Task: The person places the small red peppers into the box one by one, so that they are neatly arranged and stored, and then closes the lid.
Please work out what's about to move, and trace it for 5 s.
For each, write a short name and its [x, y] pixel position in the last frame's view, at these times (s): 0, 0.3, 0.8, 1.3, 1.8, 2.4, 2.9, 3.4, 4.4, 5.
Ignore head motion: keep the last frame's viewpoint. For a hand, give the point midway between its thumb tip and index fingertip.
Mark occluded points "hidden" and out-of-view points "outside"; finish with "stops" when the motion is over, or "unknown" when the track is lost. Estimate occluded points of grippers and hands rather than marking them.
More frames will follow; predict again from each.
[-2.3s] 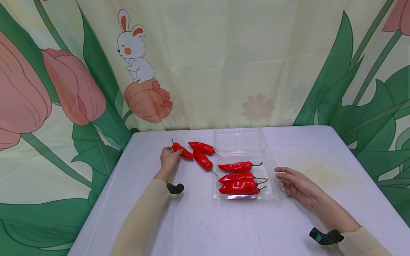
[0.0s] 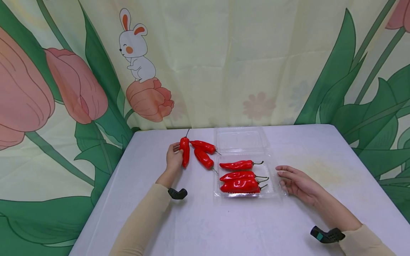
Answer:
red pepper: [185, 151] [186, 150] [192, 147] [199, 147] [203, 148] [213, 150] [223, 154] [230, 156] [240, 168] [242, 173]
left hand: [183, 147] [184, 146] [190, 145] [196, 144] [202, 145] [211, 146] [221, 150] [228, 152] [239, 162] [241, 168]

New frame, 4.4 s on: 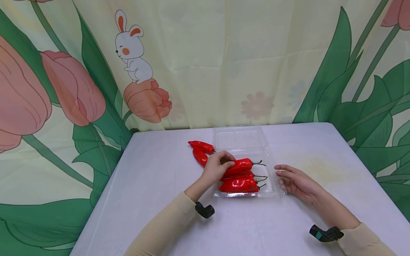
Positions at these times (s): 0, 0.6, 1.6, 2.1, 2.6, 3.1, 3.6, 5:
red pepper: [201, 158] [201, 158] [201, 158] [201, 158] [201, 158] [201, 158] [203, 163] [195, 166]
left hand: [237, 162] [240, 168] [237, 167] [229, 162] [218, 158] [211, 157] [207, 161] [198, 164]

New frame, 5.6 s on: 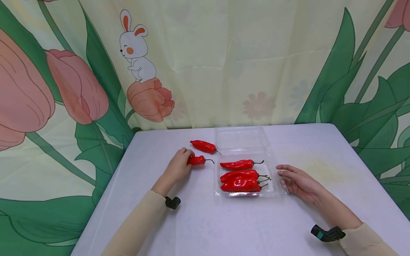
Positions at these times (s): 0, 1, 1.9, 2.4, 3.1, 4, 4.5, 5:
red pepper: [195, 161] [195, 156] [213, 153] [224, 154] [235, 156] [243, 162] stops
left hand: [195, 161] [196, 157] [212, 155] [223, 156] [233, 158] [243, 162] stops

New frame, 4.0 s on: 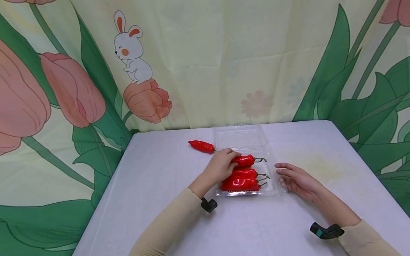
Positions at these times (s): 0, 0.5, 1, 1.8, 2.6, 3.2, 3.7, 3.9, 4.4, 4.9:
left hand: [242, 161] [241, 165] [239, 163] [228, 155] [217, 146] [211, 145] [209, 148] [208, 148] [206, 151] [205, 152]

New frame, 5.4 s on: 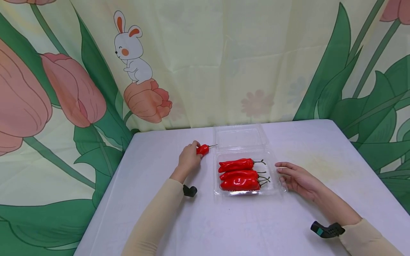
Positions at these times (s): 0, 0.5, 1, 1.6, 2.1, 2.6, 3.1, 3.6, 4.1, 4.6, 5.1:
red pepper: [201, 150] [197, 149] [195, 147] [199, 141] [204, 141] [212, 142] [220, 144] [227, 147] [234, 149] [237, 152] [240, 155]
left hand: [203, 152] [198, 153] [196, 149] [199, 144] [206, 143] [214, 144] [221, 146] [228, 148] [234, 151] [238, 154] [238, 156]

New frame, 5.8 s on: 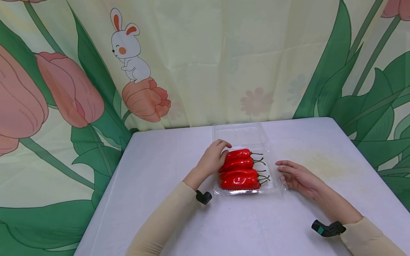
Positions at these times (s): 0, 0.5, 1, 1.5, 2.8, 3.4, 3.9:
red pepper: [241, 174] [241, 174] [241, 174] [241, 174] [241, 174] [239, 169] [239, 163]
red pepper: [239, 164] [239, 164] [239, 164] [239, 164] [239, 164] [237, 160] [237, 155]
red pepper: [238, 154] [238, 154] [238, 154] [238, 154] [238, 154] [234, 151] [235, 146]
clear plastic box with hinged lid: [243, 162] [243, 162] [243, 162] [243, 162] [243, 162] [241, 152] [241, 148]
left hand: [231, 151] [215, 147] [214, 142] [216, 143] [215, 141] [214, 136] [214, 134]
right hand: [280, 165] [283, 158] [280, 157] [278, 152] [270, 139] [270, 135] [272, 132]

